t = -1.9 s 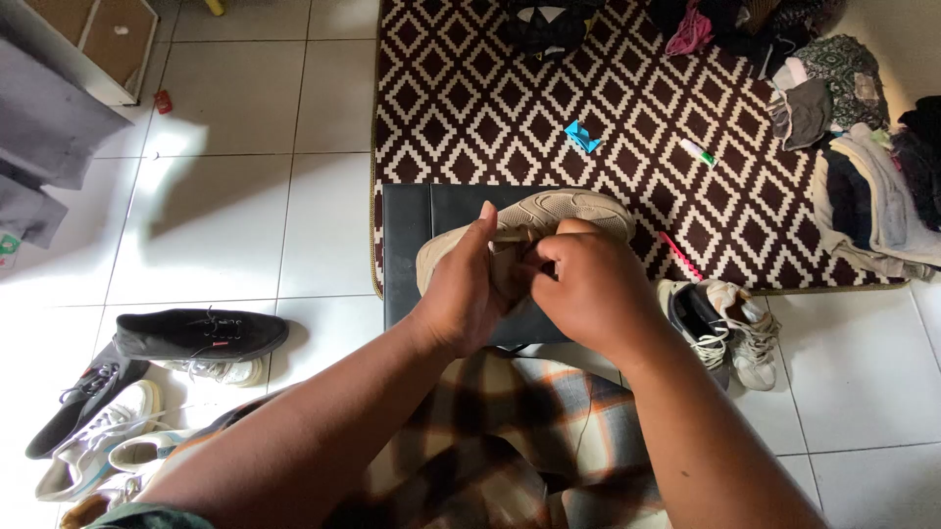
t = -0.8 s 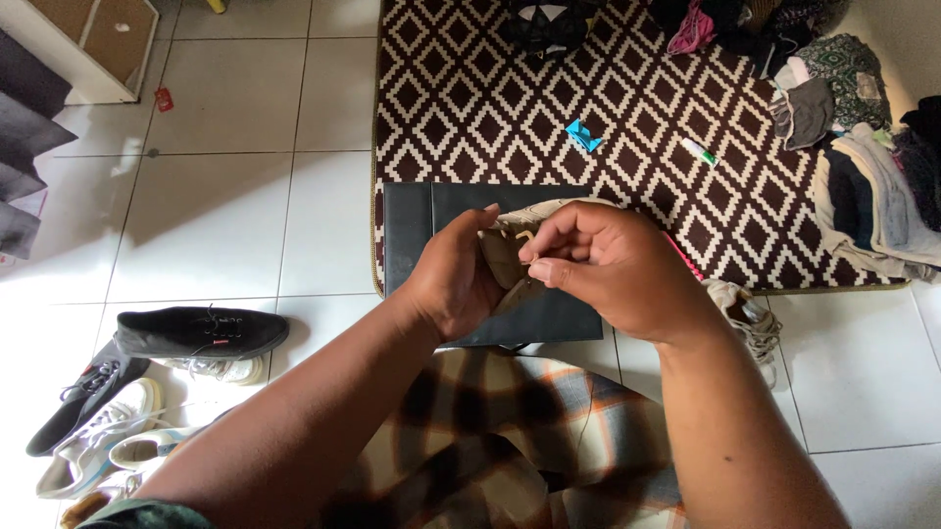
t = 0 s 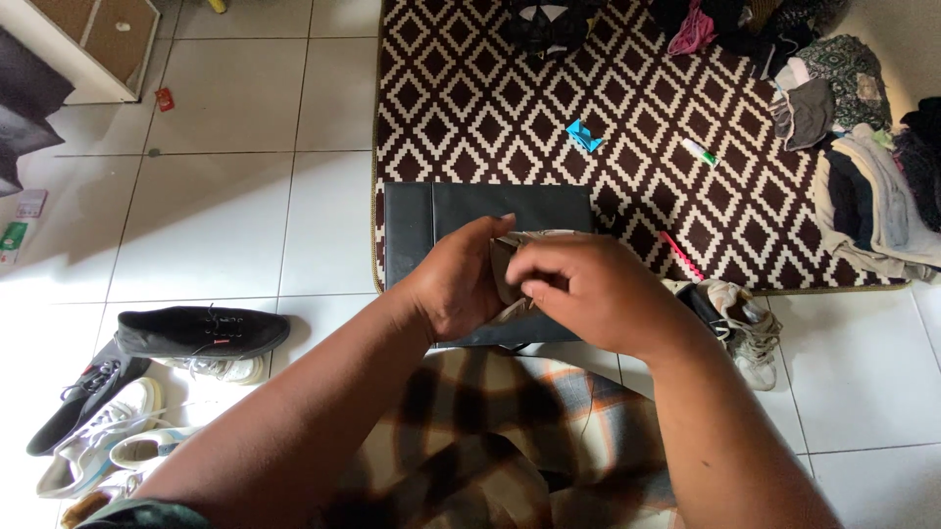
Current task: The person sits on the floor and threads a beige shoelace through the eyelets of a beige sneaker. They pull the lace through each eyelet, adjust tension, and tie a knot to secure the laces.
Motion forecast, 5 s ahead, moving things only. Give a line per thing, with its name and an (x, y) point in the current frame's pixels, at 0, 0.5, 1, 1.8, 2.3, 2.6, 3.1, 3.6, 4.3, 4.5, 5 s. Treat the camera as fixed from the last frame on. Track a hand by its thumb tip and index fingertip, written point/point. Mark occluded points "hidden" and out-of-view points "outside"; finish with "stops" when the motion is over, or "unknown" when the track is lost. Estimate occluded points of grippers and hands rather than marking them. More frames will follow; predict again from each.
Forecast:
beige sneaker with tan laces: (510, 269) (523, 256) (536, 253) (552, 269) (555, 274) (555, 274) (551, 274) (538, 250) (530, 228) (534, 220) (549, 229)
left hand: (507, 218)/(545, 248) (539, 244)/(533, 269) (514, 252)/(551, 244) (530, 264)/(535, 253) (536, 266)/(540, 252) (538, 261)/(545, 245) (530, 264)/(536, 252) (524, 252)/(531, 228) (510, 236)/(511, 220) (510, 235)/(508, 224) (502, 247)/(506, 219)
right hand: (525, 289)/(518, 280) (525, 302)/(520, 285) (552, 272)/(547, 257) (556, 251)/(555, 244) (564, 260)/(547, 256) (559, 252)/(561, 237) (557, 262)/(553, 246) (544, 262)/(553, 239) (521, 301)/(538, 289) (553, 275)/(549, 239) (581, 221)/(583, 194)

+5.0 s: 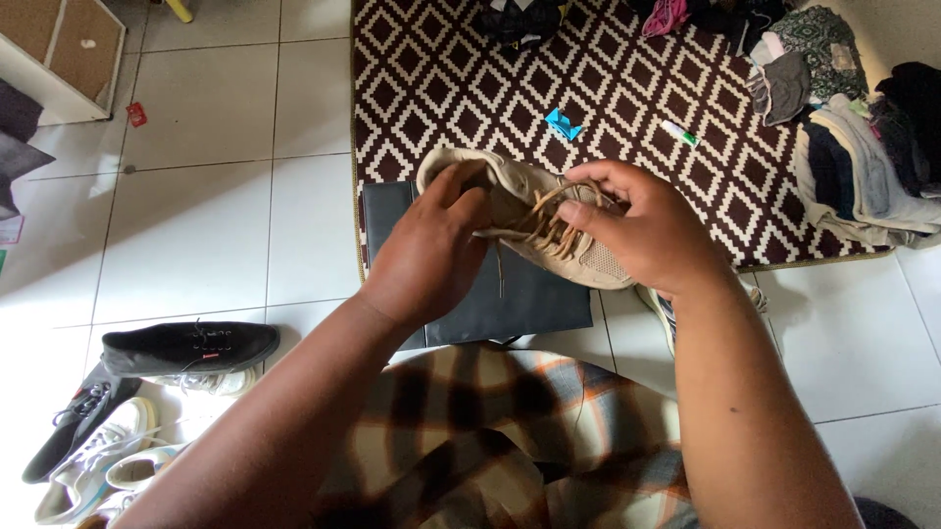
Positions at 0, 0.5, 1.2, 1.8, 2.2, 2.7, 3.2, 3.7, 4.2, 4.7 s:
beige sneaker with tan laces: (529, 217) (515, 223) (509, 247) (500, 241) (512, 237) (511, 237) (507, 251) (518, 255) (513, 234) (520, 224)
left hand: (484, 239)/(484, 210) (489, 219)/(501, 190) (491, 208)/(489, 203) (485, 205)/(487, 222) (497, 211)/(509, 237) (494, 212)/(506, 225) (497, 216)/(504, 221) (502, 224)/(516, 221) (508, 243)/(514, 197) (508, 216)/(524, 181)
right hand: (561, 207)/(563, 180) (566, 205)/(558, 194) (558, 206)/(539, 202) (512, 227)/(523, 225) (507, 230)/(528, 235) (521, 228)/(523, 202) (517, 233)/(513, 230) (571, 165)/(562, 172) (499, 278)/(515, 191) (487, 253)/(509, 194)

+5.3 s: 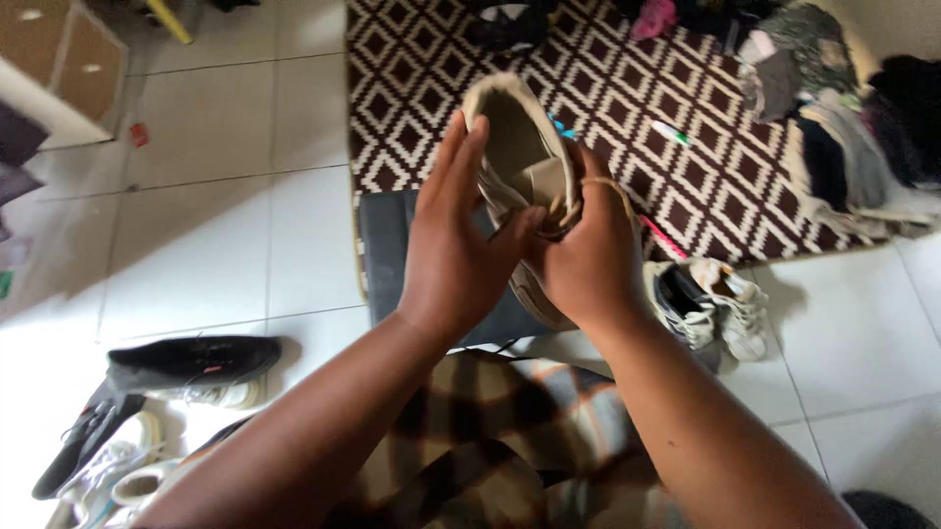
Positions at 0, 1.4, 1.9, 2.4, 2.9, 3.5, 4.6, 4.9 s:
beige sneaker with tan laces: (537, 198) (529, 245) (519, 251) (531, 234) (539, 243) (550, 361) stops
left hand: (534, 215)/(478, 115) (519, 262)/(492, 213) (526, 276)/(502, 235) (519, 279)/(505, 240) (519, 279)/(505, 246) (447, 204)/(394, 121) (364, 196)/(269, 73) (321, 149)/(232, 38)
right hand: (526, 210)/(550, 142) (521, 259)/(536, 225) (524, 266)/(532, 230) (542, 244)/(551, 224) (541, 265)/(558, 223) (498, 198)/(525, 104) (418, 208)/(470, 91) (382, 169)/(423, 41)

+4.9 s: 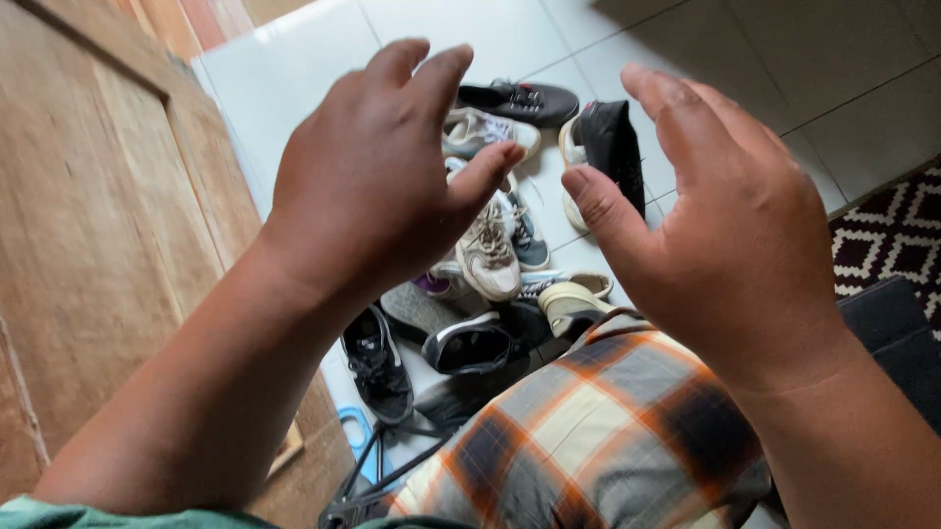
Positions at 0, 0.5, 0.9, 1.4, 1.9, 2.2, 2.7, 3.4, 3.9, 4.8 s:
beige sneaker with tan laces: hidden (369, 187) (369, 187) (353, 186) (440, 134) (499, 152) (500, 229) (510, 248) (510, 258) (521, 263)
left hand: (504, 157)/(451, 57) (459, 144)/(419, 122) (407, 191)/(408, 171) (413, 195)/(409, 188) (451, 221)/(453, 218) (477, 270)/(487, 259) (477, 269)/(472, 246) (512, 242)/(525, 246) (503, 250)/(519, 248) (516, 266)/(525, 271)
right hand: (575, 181)/(637, 83) (494, 160)/(525, 68) (478, 169)/(496, 74) (461, 184)/(472, 96) (473, 180)/(483, 121) (489, 188)/(506, 132) (524, 208)/(536, 211) (531, 246)/(536, 232) (535, 292)/(543, 273) (540, 293)/(546, 292)

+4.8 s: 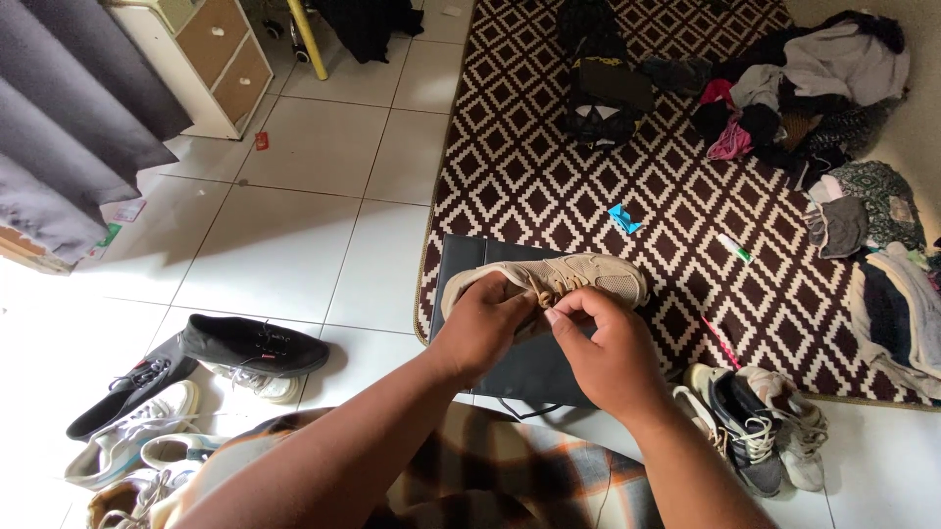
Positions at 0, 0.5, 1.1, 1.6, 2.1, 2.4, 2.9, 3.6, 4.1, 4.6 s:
beige sneaker with tan laces: (544, 289) (547, 284) (548, 286) (546, 284) (551, 292) (551, 293) (550, 290) (545, 288) (546, 302) (550, 311)
left hand: (531, 293)/(539, 297) (539, 293)/(536, 298) (542, 291)/(534, 305) (542, 285)/(541, 296) (560, 306)/(543, 311) (512, 248)/(534, 308) (524, 300)/(523, 310) (544, 307)/(538, 314) (548, 317)/(543, 308) (546, 330)/(549, 318)
right hand: (553, 319)/(558, 319) (557, 335)/(563, 340) (550, 332)/(556, 325) (582, 326)/(577, 321) (545, 338)/(545, 312) (531, 328)/(561, 317) (559, 321)/(558, 317) (573, 317)/(567, 304) (573, 311)/(566, 307) (573, 298)/(578, 301)

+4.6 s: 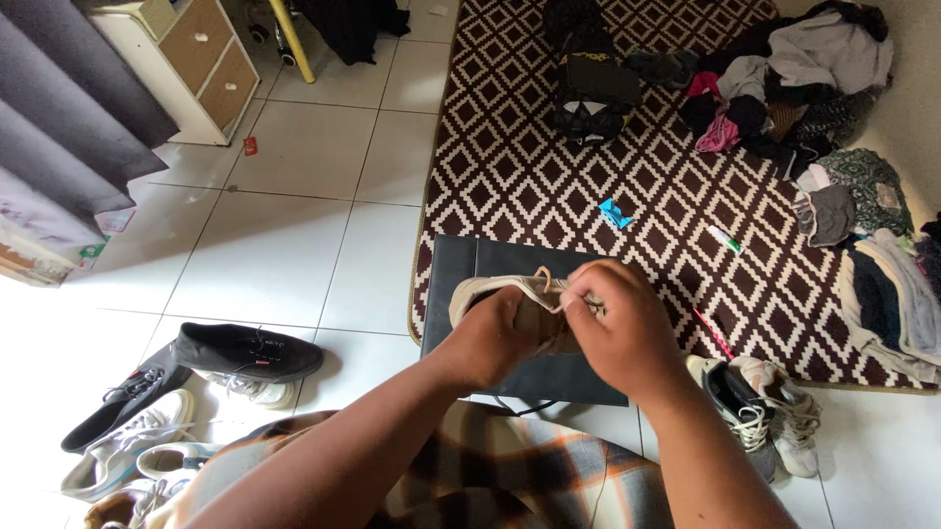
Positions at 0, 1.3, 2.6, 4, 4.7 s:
beige sneaker with tan laces: (544, 309) (545, 282) (532, 269) (534, 289) (538, 278)
left hand: (541, 329)/(544, 316) (540, 318)/(531, 297) (503, 254)/(512, 277) (524, 289)/(535, 297) (509, 276)/(523, 282)
right hand: (566, 295)/(571, 298) (532, 316)/(559, 320) (532, 349)/(558, 349) (584, 278)/(577, 281) (566, 294)/(571, 296)

